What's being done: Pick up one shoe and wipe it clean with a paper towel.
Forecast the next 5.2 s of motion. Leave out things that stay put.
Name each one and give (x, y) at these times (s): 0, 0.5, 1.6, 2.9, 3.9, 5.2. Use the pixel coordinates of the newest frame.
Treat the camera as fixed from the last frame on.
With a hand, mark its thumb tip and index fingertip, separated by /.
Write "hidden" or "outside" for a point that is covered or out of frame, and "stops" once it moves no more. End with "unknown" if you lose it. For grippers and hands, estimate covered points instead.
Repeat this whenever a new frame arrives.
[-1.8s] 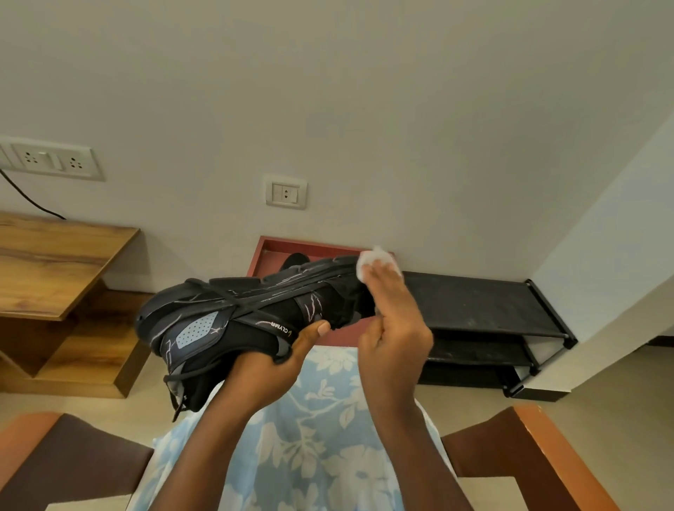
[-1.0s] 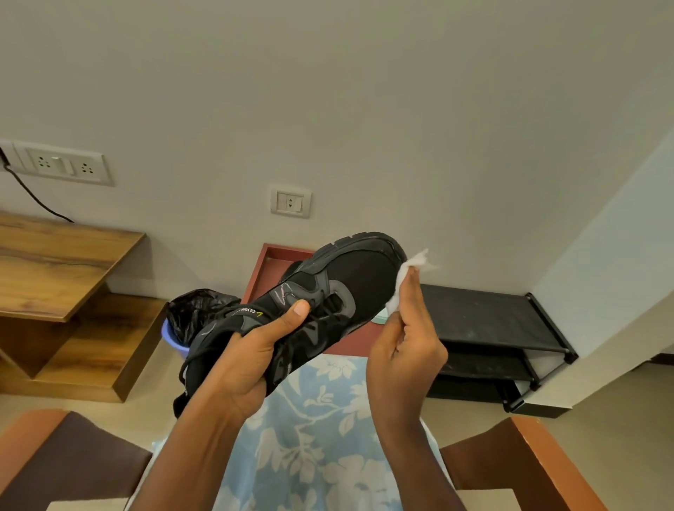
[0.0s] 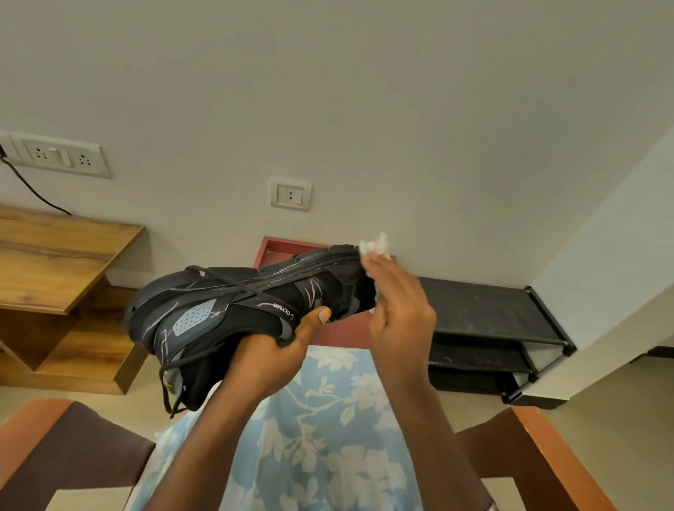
black and grey sneaker: (247, 306) (261, 296) (274, 308) (269, 322) (271, 321) (282, 315)
white paper towel: (375, 248) (412, 273) (384, 258) (296, 293) (289, 289) (342, 270)
left hand: (327, 311)/(316, 292) (316, 301)/(307, 279) (341, 332)/(338, 313) (327, 316)/(342, 331) (334, 327)/(330, 356) (286, 281)/(337, 292)
right hand: (390, 285)/(377, 259) (429, 280)/(432, 262) (400, 277)/(393, 254) (333, 303)/(307, 293) (339, 317)/(300, 293) (351, 322)/(336, 282)

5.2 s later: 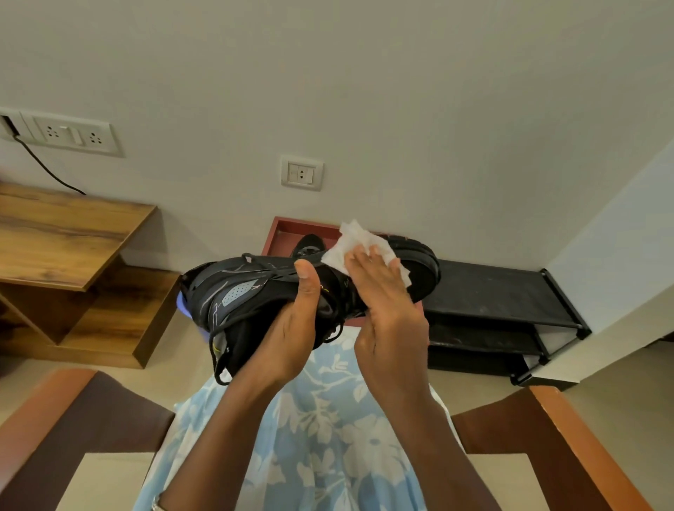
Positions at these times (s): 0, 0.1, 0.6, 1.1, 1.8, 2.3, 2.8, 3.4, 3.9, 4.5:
black and grey sneaker: (300, 292) (299, 294) (302, 293) (302, 292) (298, 296) (303, 297) (303, 298) (312, 306) (308, 306) (302, 295)
white paper towel: (360, 248) (335, 268) (324, 264) (368, 257) (303, 268) (287, 269) (301, 276) (290, 274) (306, 273) (291, 278)
left hand: (305, 257)/(356, 270) (302, 258)/(363, 276) (294, 256)/(353, 267) (305, 263)/(363, 266) (353, 297)/(369, 292) (352, 302)/(369, 286) (337, 296)/(366, 288) (341, 297)/(366, 300) (338, 289)/(373, 303) (316, 288)/(353, 302)
right hand: (369, 299)/(353, 260) (345, 315)/(327, 273) (344, 319)/(329, 280) (392, 285)/(376, 268) (342, 294)/(316, 272) (349, 279)/(304, 278) (339, 301)/(315, 285) (338, 255)/(278, 280) (356, 267)/(298, 287) (335, 343)/(315, 307)

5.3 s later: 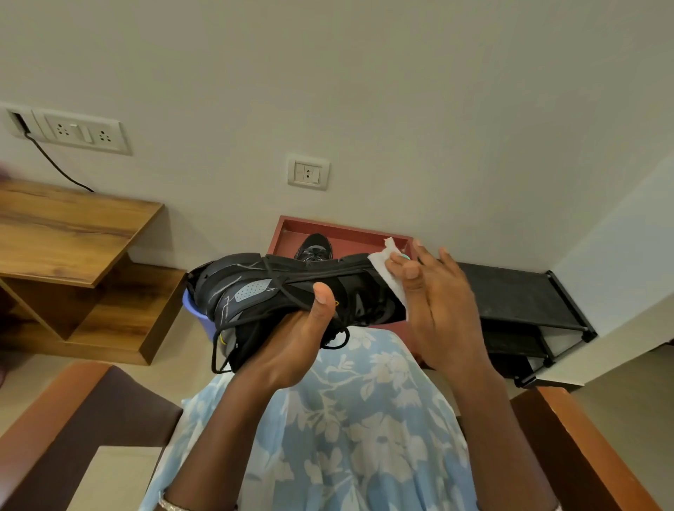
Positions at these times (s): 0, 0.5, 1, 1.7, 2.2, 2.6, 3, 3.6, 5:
black and grey sneaker: (300, 295) (300, 293) (309, 285) (309, 276) (328, 272) (320, 256) (338, 248) (351, 253) (332, 243)
white paper towel: (389, 263) (311, 262) (334, 245) (292, 258) (340, 269) (333, 276) (349, 258) (378, 230) (320, 297)
left hand: (323, 282)/(368, 289) (315, 279)/(356, 271) (304, 276)/(352, 267) (291, 253)/(345, 272) (308, 251)/(343, 251) (288, 240)/(325, 241) (323, 267)/(345, 242) (356, 312)/(367, 252) (306, 237)/(358, 253)
right hand: (409, 262)/(387, 258) (359, 275)/(318, 265) (360, 284)/(340, 252) (324, 311)/(304, 277) (352, 272)/(348, 258) (345, 294)/(340, 278) (354, 279)/(355, 268) (386, 246)/(393, 223) (325, 294)/(315, 288)

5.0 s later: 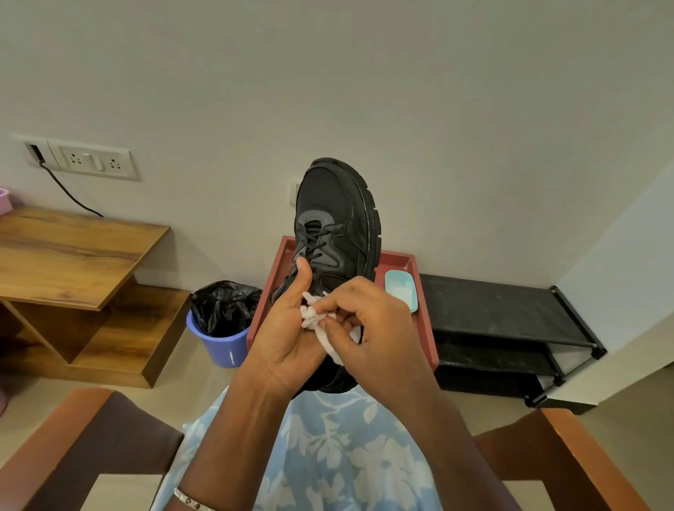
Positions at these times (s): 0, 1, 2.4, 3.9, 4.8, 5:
black and grey sneaker: (332, 266) (327, 277) (319, 284) (298, 284) (268, 266) (262, 268)
white paper towel: (320, 319) (349, 312) (357, 296) (346, 308) (290, 299) (304, 333)
left hand: (306, 260)/(357, 275) (337, 285)/(356, 285) (323, 290)/(343, 278) (288, 266)/(321, 274) (277, 264)/(321, 272) (289, 270)/(322, 278)
right hand: (325, 316)/(315, 310) (354, 308)/(349, 301) (363, 300)/(357, 292) (353, 310)/(350, 301) (309, 299)/(289, 281) (319, 327)/(303, 311)

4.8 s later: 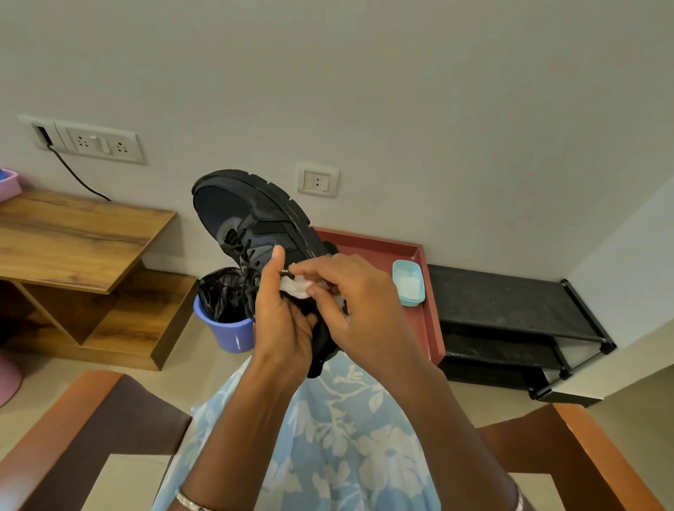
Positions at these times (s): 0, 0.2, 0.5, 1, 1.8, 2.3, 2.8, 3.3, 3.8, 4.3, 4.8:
black and grey sneaker: (276, 253) (270, 255) (260, 254) (266, 257) (281, 254) (306, 257) (299, 261) (291, 263) (272, 279) (258, 264) (257, 267)
white paper towel: (298, 287) (312, 322) (301, 305) (316, 275) (328, 276) (348, 261) (374, 311) (377, 325) (358, 293) (332, 274) (339, 277)
left hand: (285, 251)/(331, 260) (298, 257)/(331, 266) (296, 252)/(308, 260) (307, 257)/(316, 261) (317, 260)/(322, 259) (338, 267)/(342, 256) (319, 260)/(337, 259) (302, 253)/(330, 254) (317, 257)/(343, 262) (312, 251)/(351, 274) (325, 258)/(352, 270)
right hand: (318, 287)/(297, 269) (327, 316)/(312, 299) (316, 301)/(311, 289) (322, 269)/(313, 265) (330, 273)/(323, 266) (348, 258)/(343, 249) (377, 298)/(364, 291) (388, 312)/(376, 305) (372, 293)/(363, 281) (344, 273)/(329, 265) (350, 271)/(341, 264)

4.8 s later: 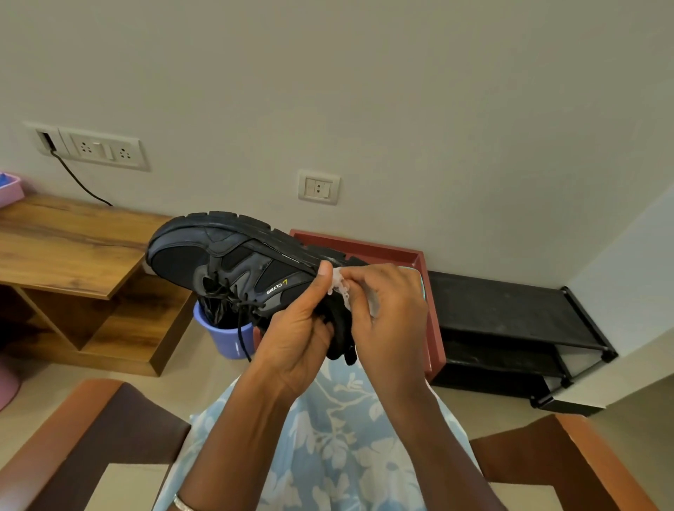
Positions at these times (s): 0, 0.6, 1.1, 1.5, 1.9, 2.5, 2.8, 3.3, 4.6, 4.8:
black and grey sneaker: (258, 274) (251, 267) (256, 274) (239, 264) (249, 269) (261, 278) (255, 278) (266, 285) (279, 276) (289, 279)
white paper towel: (340, 283) (334, 275) (360, 269) (358, 273) (338, 269) (371, 291) (339, 266) (321, 278) (357, 290) (371, 271)
left hand: (326, 265)/(353, 277) (328, 270)/(351, 277) (313, 260)/(337, 264) (312, 260)/(332, 266) (336, 276)/(353, 282) (331, 276)/(349, 290) (318, 260)/(350, 281) (284, 250)/(352, 270) (309, 237)/(334, 254) (320, 236)/(356, 254)
right hand: (352, 278)/(342, 271) (344, 267)/(332, 263) (373, 263)/(364, 259) (373, 271)/(365, 261) (355, 258)/(335, 252) (381, 282)/(380, 267) (360, 294)/(348, 263) (328, 276)/(324, 256) (373, 301)/(370, 292) (381, 273)/(379, 267)

